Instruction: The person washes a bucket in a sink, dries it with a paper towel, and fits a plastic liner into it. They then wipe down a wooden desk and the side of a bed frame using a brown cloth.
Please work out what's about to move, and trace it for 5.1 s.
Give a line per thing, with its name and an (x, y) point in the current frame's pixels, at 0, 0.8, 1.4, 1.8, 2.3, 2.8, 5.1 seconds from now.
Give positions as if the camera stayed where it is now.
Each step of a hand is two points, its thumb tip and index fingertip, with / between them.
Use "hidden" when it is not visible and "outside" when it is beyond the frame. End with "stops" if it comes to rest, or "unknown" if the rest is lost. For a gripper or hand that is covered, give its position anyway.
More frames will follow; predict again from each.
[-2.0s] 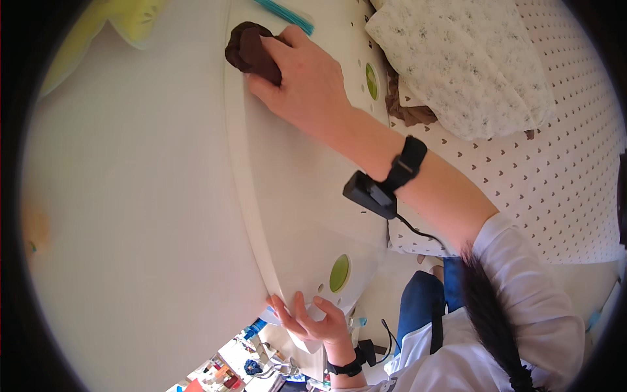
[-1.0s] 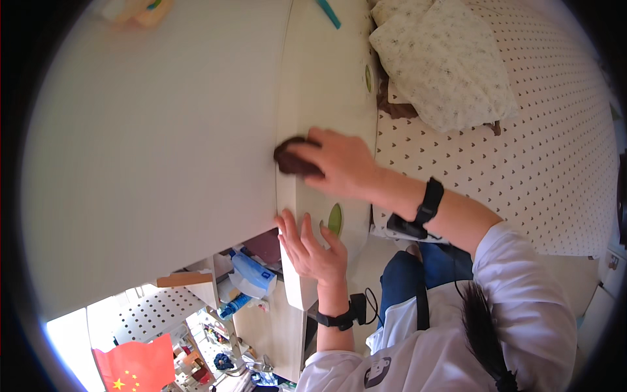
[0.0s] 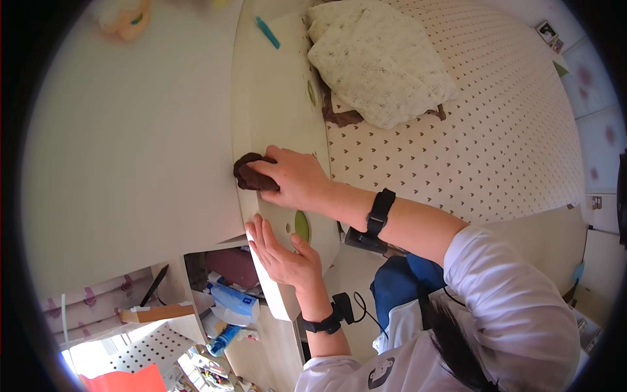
brown cloth: (253, 172) (247, 71) (253, 6) outside (265, 3) (270, 70) (272, 267)
left hand: (289, 231)/(262, 221) (283, 152)/(259, 142) (266, 79)/(239, 68) (271, 73)/(242, 64) (274, 70)/(243, 62) (274, 71)/(242, 63) (274, 226)/(248, 228)
right hand: (264, 188)/(250, 170) (258, 77)/(250, 57) (260, 10)/outside outside (262, 3)/outside (275, 63)/(277, 48) (304, 158)/(306, 164)

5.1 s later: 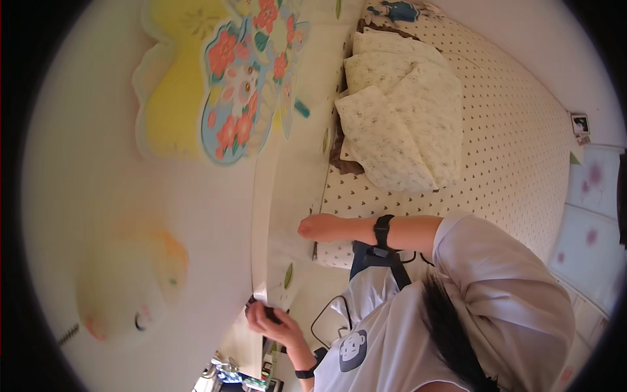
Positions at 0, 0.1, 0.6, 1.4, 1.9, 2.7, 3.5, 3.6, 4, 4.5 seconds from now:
brown cloth: (265, 313) (264, 317) (264, 317) (264, 317) (264, 317) (264, 317) (257, 301) (258, 277) (280, 137) (292, 49)
folded floral quilt with brown-frilled pillow: (402, 113) (402, 113) (401, 111) (375, 117) (416, 130) (486, 116) stops
left hand: (275, 308)/(257, 304) (301, 275)/(291, 266) (354, 137)/(340, 133) (326, 137)/(318, 140) (410, 126)/(395, 115) (384, 159)/(377, 151) (256, 295)/(248, 303) (263, 273)/(254, 280) (297, 138)/(297, 131) (297, 59)/(299, 42)
right hand: (300, 236)/(300, 235) (312, 220)/(314, 220) (460, 118)/(460, 120) (436, 114)/(428, 114) unknown

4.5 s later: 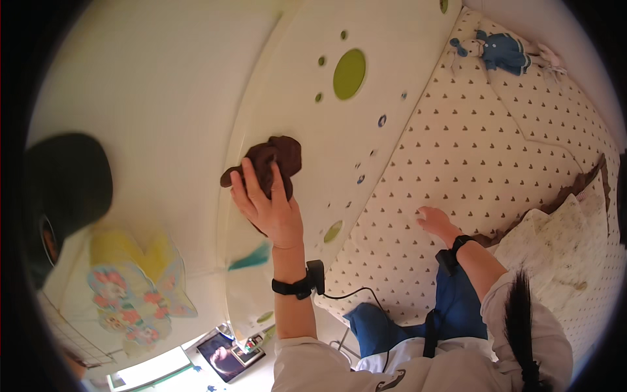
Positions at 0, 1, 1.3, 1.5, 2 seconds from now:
brown cloth: (268, 167) (309, 14) (312, 12) (322, 7) (342, 17)
left hand: (274, 184)/(273, 163) (306, 62)/(286, 48) (321, 44)/(307, 29) (329, 37)/(314, 21) (351, 34)/(338, 23)
right hand: (417, 227)/(418, 213) (279, 77)/(265, 45) (294, 58)/(282, 30) (305, 39)/(296, 16) (325, 36)/(311, 22)

